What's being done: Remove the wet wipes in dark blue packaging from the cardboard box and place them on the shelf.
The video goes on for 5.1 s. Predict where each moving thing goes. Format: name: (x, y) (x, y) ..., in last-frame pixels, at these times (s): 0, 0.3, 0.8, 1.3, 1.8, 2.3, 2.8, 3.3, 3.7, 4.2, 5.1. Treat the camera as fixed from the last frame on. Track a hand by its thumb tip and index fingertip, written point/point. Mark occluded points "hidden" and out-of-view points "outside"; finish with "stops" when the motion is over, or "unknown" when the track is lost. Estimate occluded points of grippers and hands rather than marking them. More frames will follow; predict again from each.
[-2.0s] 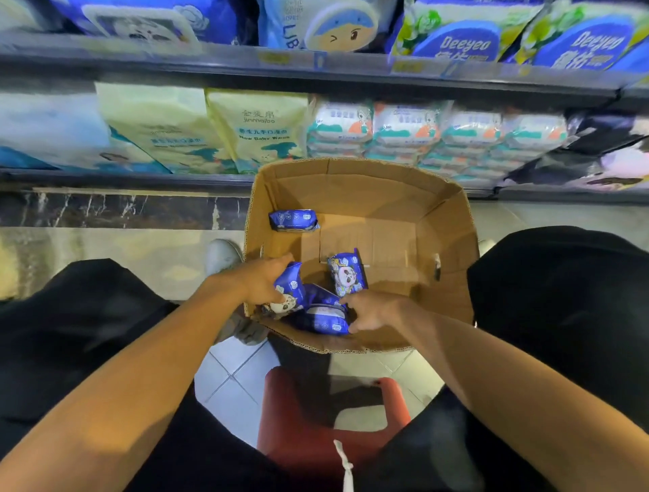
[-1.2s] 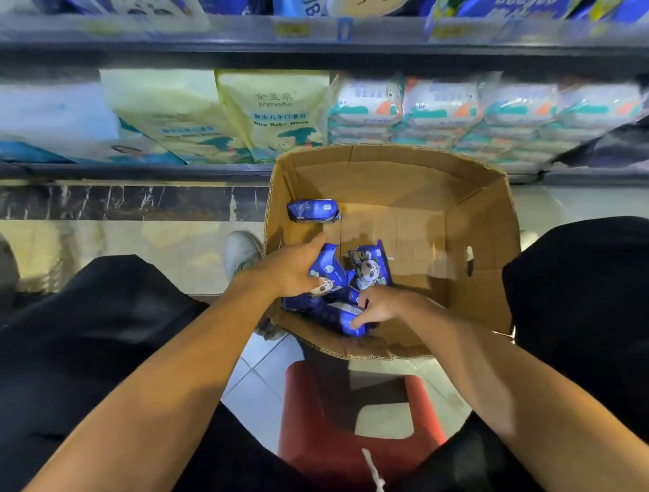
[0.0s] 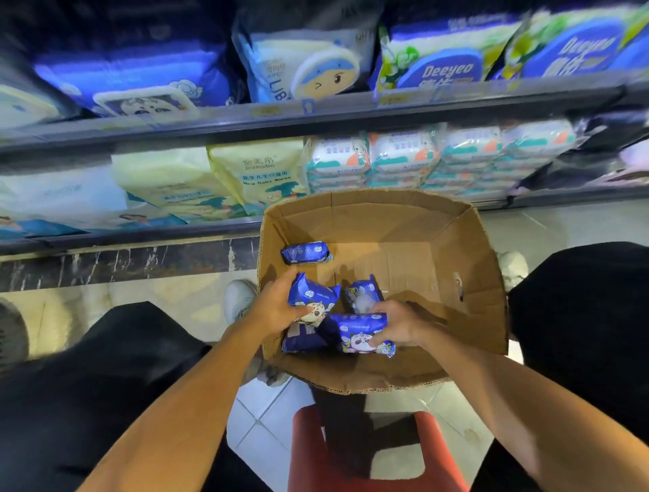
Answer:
dark blue panda wet wipes pack: (312, 298) (319, 265) (353, 129) hidden hidden hidden hidden hidden hidden hidden hidden
dark blue panda wet wipes pack: (363, 334) (388, 286) (566, 145) hidden hidden hidden hidden hidden hidden hidden hidden
left hand: (312, 311)/(304, 277) (319, 277)/(307, 242) (357, 149)/(311, 76) unknown
right hand: (371, 348)/(368, 316) (391, 309)/(399, 274) (581, 187)/(620, 108) unknown

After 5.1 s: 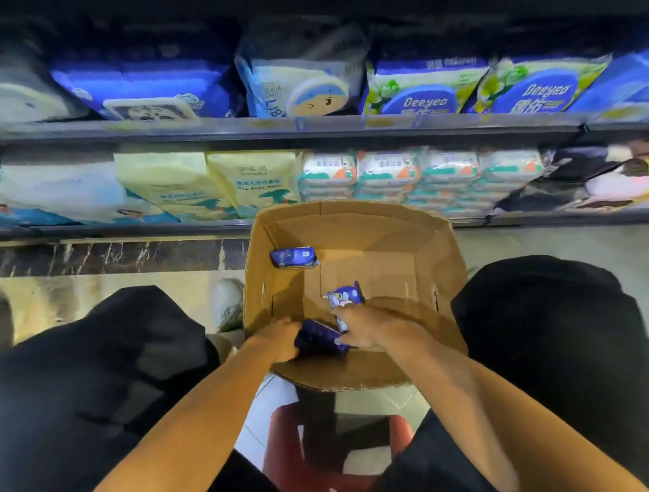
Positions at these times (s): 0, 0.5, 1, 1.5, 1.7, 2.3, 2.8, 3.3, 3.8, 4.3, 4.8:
dark blue panda wet wipes pack: (292, 332) (292, 332) (292, 332) (293, 319) (293, 302) (304, 258) (328, 176) hidden hidden hidden hidden
dark blue panda wet wipes pack: (345, 300) (345, 300) (345, 300) (345, 303) (345, 305) (360, 272) (450, 188) hidden hidden hidden hidden
left hand: (299, 349)/(302, 326) (293, 355)/(302, 331) (307, 329)/(300, 311) (289, 339)/(293, 319) (290, 324)/(296, 313) (307, 272)/(274, 229) (326, 200)/(297, 143) unknown
right hand: (342, 337)/(333, 311) (345, 341)/(349, 311) (344, 345)/(348, 319) (342, 320)/(363, 309) (337, 325)/(358, 319) (356, 280)/(371, 271) (461, 203)/(472, 182) unknown

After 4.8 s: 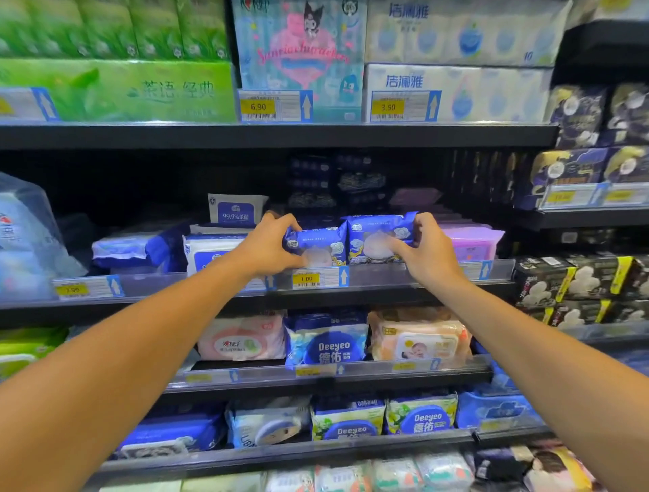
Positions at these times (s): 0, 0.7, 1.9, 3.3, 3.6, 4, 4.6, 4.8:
dark blue panda wet wipes pack: (380, 239) (378, 252) (389, 255) stops
left hand: (306, 262)/(299, 235) (311, 253)/(299, 236) (343, 308)/(341, 257) outside outside outside outside outside
right hand: (387, 239)/(405, 228) (386, 255)/(416, 258) (382, 305)/(385, 263) outside outside outside outside outside

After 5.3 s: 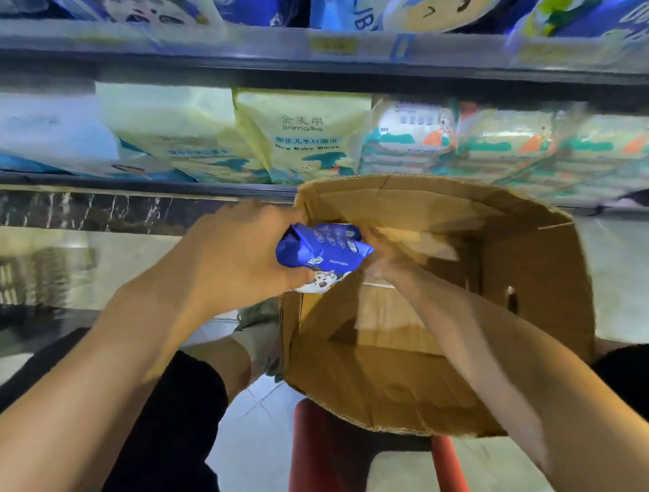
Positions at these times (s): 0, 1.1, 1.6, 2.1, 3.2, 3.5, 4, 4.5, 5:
dark blue panda wet wipes pack: (322, 256) (324, 226) (386, 226) hidden hidden hidden hidden hidden hidden
dark blue panda wet wipes pack: (342, 231) (373, 248) (522, 231) hidden hidden hidden hidden hidden hidden
left hand: (314, 273)/(298, 245) (319, 244)/(297, 217) (375, 246)/(346, 175) unknown
right hand: (353, 262)/(355, 228) (379, 248)/(380, 246) (549, 238)/(558, 201) unknown

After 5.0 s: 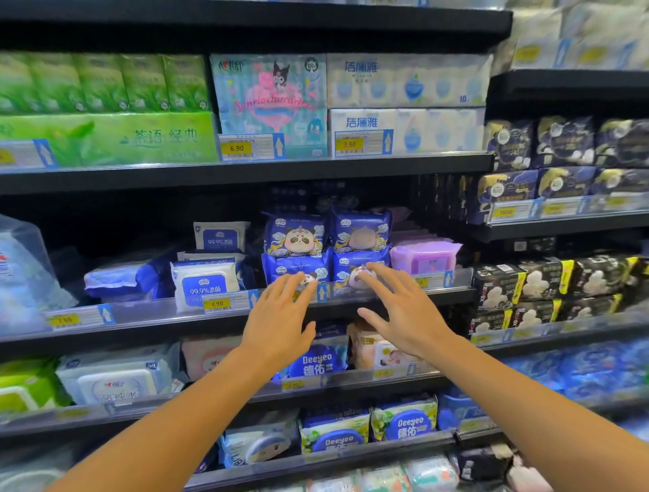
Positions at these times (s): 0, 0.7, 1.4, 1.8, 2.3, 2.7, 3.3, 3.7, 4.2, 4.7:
left hand: (317, 318)/(314, 276) (368, 329)/(366, 299) (334, 406)/(327, 367) (311, 402)/(303, 361) (302, 376)/(285, 349) (238, 396)/(229, 372) (180, 410)/(178, 380) (125, 418)/(122, 379) (124, 425)/(119, 378) outside
right hand: (361, 308)/(363, 271) (403, 310)/(409, 271) (389, 389)/(386, 356) (373, 391)/(364, 362) (334, 389)/(344, 347) (282, 405)/(283, 362) (228, 404)/(231, 369) (141, 426)/(144, 381) (170, 434)/(168, 391) outside

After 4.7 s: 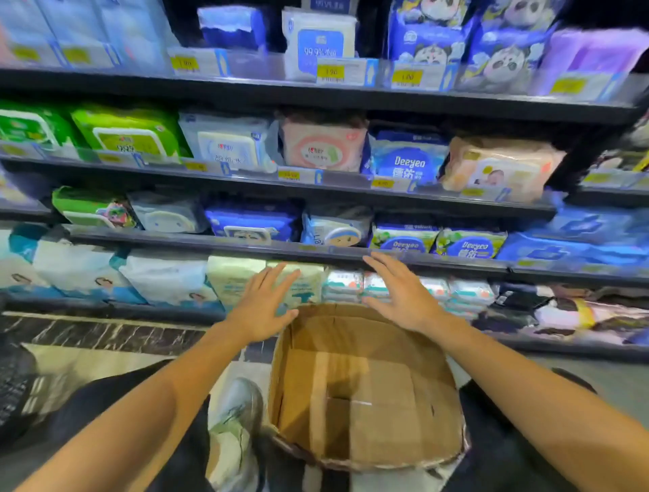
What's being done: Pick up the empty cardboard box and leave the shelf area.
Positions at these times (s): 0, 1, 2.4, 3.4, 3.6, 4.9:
open brown cardboard box: (365, 385) (359, 362) (368, 362) outside hidden hidden
left hand: (298, 308)/(297, 268) (312, 434)/(284, 368) (289, 411)/(283, 357) outside outside unknown
right hand: (361, 295)/(366, 257) (410, 458)/(424, 390) (432, 466)/(452, 390) outside unknown

